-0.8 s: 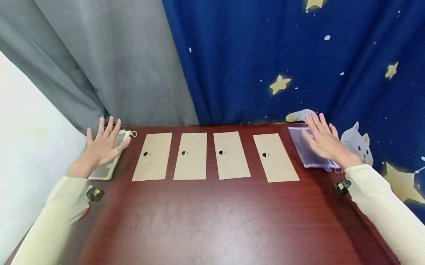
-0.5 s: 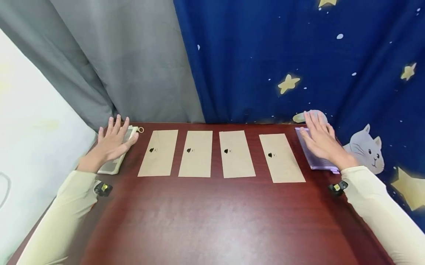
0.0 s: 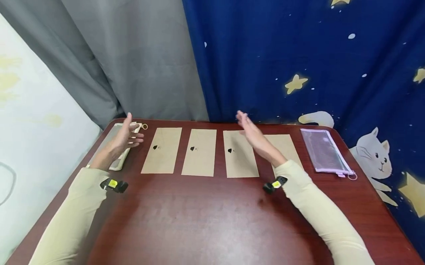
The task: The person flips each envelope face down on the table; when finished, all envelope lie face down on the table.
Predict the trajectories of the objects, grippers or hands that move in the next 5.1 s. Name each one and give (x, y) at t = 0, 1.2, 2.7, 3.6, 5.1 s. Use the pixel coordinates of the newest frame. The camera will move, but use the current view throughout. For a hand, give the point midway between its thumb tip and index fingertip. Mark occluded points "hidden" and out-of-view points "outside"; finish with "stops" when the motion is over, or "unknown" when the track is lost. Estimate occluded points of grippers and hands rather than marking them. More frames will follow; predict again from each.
brown paper envelope: (163, 150) (163, 150) (163, 138) (156, 119) (159, 142)
left hand: (131, 120) (143, 133) (145, 131) (152, 132) (140, 144)
right hand: (238, 112) (183, 133) (169, 136) (150, 138) (169, 146)

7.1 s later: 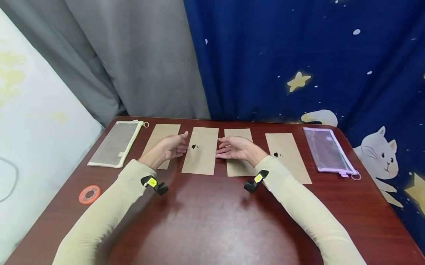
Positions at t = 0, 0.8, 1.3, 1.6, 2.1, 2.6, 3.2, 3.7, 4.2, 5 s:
brown paper envelope: (202, 150) (201, 144) (202, 141) (199, 141) (192, 124) (194, 119) (199, 134) (198, 143) (197, 148) (198, 148)
left hand: (183, 138) (181, 140) (183, 135) (183, 131) (183, 126) (185, 139) (181, 142) (179, 147) (178, 150) (193, 142)
right hand: (216, 143) (212, 145) (212, 143) (198, 137) (185, 141) (188, 135) (205, 130) (208, 143) (212, 147) (237, 127)

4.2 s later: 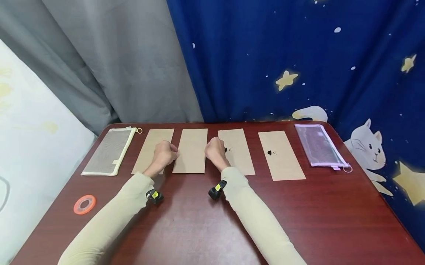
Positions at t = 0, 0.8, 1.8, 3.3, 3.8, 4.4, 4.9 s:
brown paper envelope: (235, 152) (235, 152) (235, 152) (233, 131) (229, 123) (233, 131) (234, 143)
left hand: (173, 153) (188, 144) (216, 139) (217, 132) (218, 134) (219, 143) (216, 148)
right hand: (207, 148) (230, 127) (247, 140) (219, 145) (226, 136) (236, 123) (243, 138)

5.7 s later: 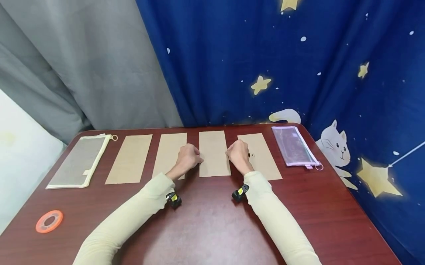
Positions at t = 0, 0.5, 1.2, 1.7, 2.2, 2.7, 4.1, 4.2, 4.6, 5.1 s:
brown paper envelope: (259, 156) (259, 156) (259, 156) (259, 156) (258, 149) (255, 147) (249, 136) (251, 136) (256, 134) (257, 142)
left hand: (195, 160) (204, 148) (240, 145) (238, 144) (237, 142) (237, 139) (239, 147) stops
right hand: (223, 152) (237, 142) (272, 146) (268, 148) (266, 146) (263, 143) (252, 135) (254, 135) (266, 132) (270, 142)

